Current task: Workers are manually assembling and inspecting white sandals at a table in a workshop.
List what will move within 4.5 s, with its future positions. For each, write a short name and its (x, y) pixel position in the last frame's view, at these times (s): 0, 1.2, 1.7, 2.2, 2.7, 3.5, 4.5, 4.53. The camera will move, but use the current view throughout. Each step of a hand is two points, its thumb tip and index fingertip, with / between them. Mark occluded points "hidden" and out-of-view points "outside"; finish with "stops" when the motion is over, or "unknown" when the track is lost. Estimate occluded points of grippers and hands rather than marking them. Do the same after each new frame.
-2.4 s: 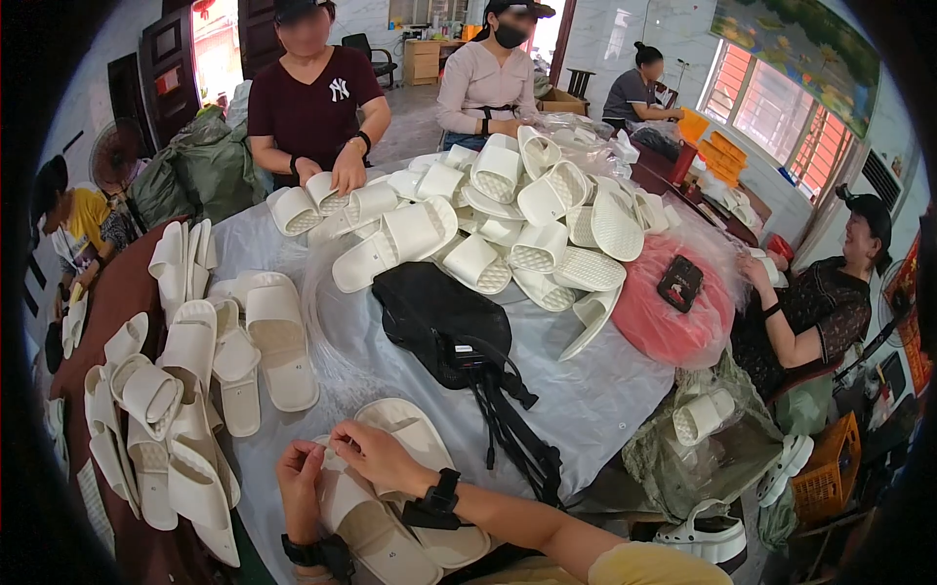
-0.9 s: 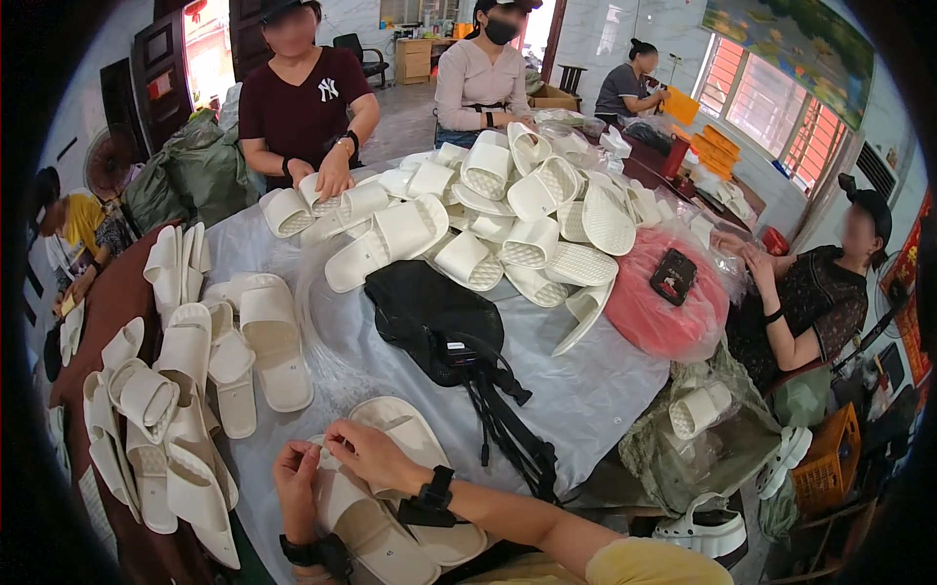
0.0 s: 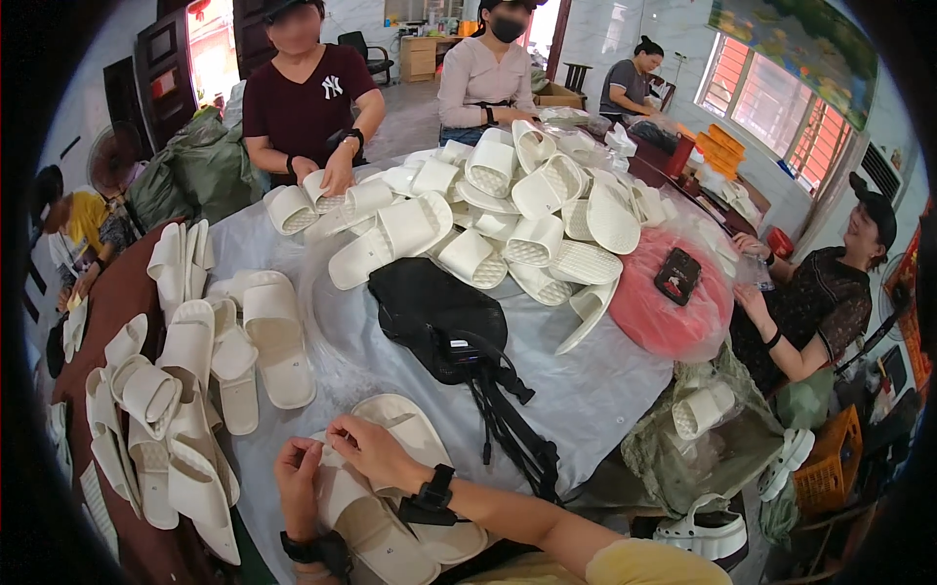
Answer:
white slide sandal: (369, 521) (366, 520) (367, 518) (369, 524) (350, 315) hidden hidden hidden
white slide sandal: (417, 465) (413, 477) (415, 472) (415, 468) (456, 356) hidden hidden hidden
left hand: (316, 447)/(317, 452) (327, 443)/(332, 444) (327, 447)/(330, 446) (307, 453)/(311, 453) (246, 439)/(260, 448) (306, 442)/(311, 446) (225, 505)/(186, 503) (225, 506)/(187, 503)
right hand: (333, 440)/(334, 434) (347, 438)/(348, 434) (344, 439)/(345, 433) (329, 454)/(331, 447) (497, 173)/(480, 187) (329, 483)/(315, 465) (330, 462)/(324, 457) (329, 459)/(324, 454)

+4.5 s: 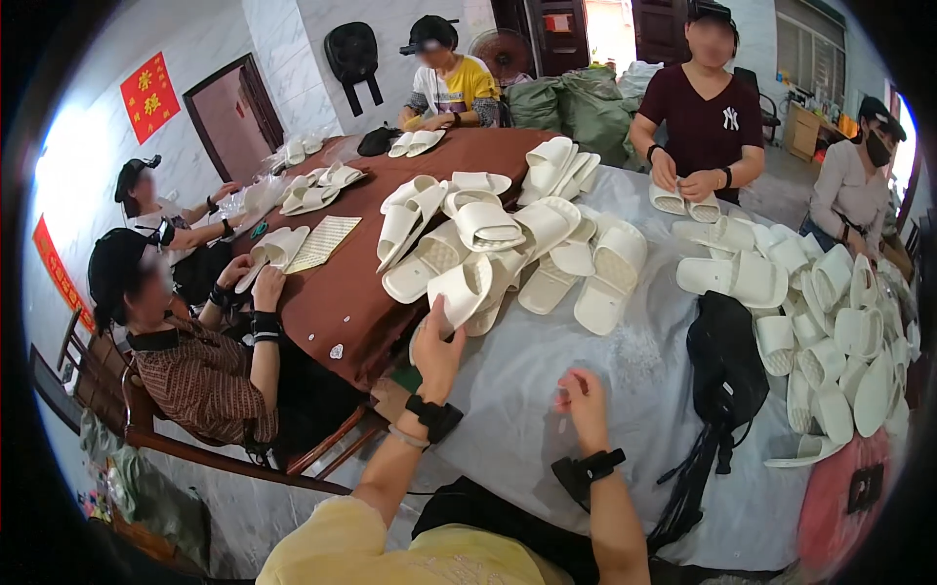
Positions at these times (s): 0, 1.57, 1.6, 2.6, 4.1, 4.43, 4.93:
white slide sandal: (457, 297) (596, 466) stops
nested pair of white sandals: hidden (467, 258) (464, 258) (428, 285) stops
white tissue: hidden hidden hidden (608, 473) (601, 493) (599, 492) hidden
left hand: (462, 329)/(439, 300) (454, 309)/(458, 289) (451, 305)/(455, 285) (573, 491)/(592, 458) (546, 465)/(556, 469) (551, 437)/(569, 418) (497, 572)/(472, 522)
right hand: (570, 377)/(568, 372) (640, 437)/(658, 410) (639, 438)/(656, 410) (615, 490)/(624, 468) (590, 507)/(605, 499) (612, 516)/(623, 498) unknown

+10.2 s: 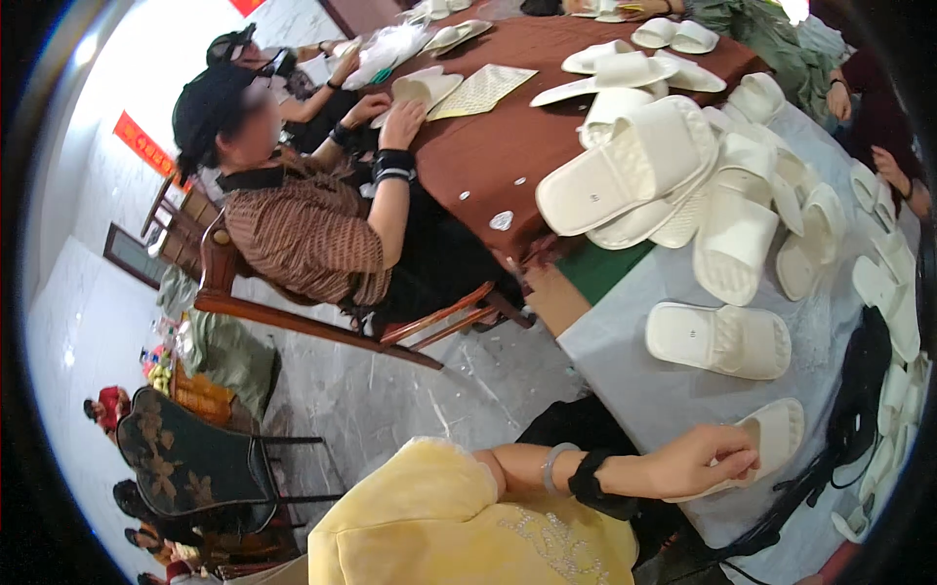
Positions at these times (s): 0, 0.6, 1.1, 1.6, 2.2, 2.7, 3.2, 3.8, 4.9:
white tissue: hidden hidden hidden hidden hidden (742, 451) (749, 502) hidden hidden
left hand: (750, 459)/(743, 467) (755, 456)/(756, 460) (728, 446)/(729, 453) (727, 421)/(724, 430) (725, 441)/(724, 448) (727, 398)/(742, 418) (682, 543)/(734, 525) unknown
right hand: outside outside outside/(570, 565) outside outside/(738, 579) (769, 467)/(767, 433) (730, 519)/(745, 480) unknown

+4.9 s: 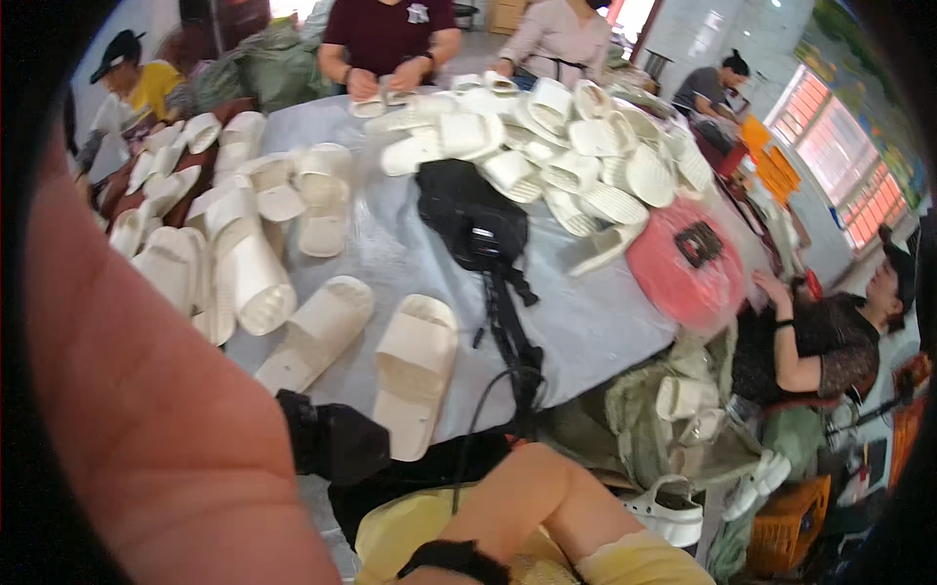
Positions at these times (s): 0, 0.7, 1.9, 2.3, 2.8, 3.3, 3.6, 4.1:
white tissue: hidden hidden (613, 515) (540, 553) (550, 492) (563, 372) (384, 434) (236, 449)

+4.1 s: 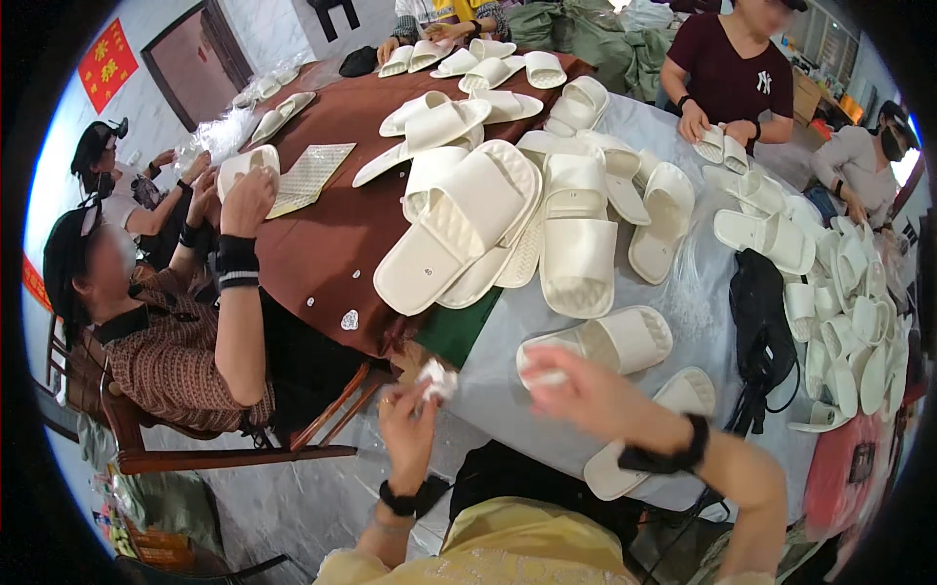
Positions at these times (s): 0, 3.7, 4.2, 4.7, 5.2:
white slide sandal: (656, 429) (656, 429) (655, 433) (661, 447) (663, 451)
white slide sandal: (600, 345) (600, 345) (606, 351) (608, 413) (610, 414)
right hand: (535, 393)/(529, 358) (703, 479)/(716, 448) (665, 460)/(700, 419) (685, 469)/(701, 425) (695, 351)/(688, 340)

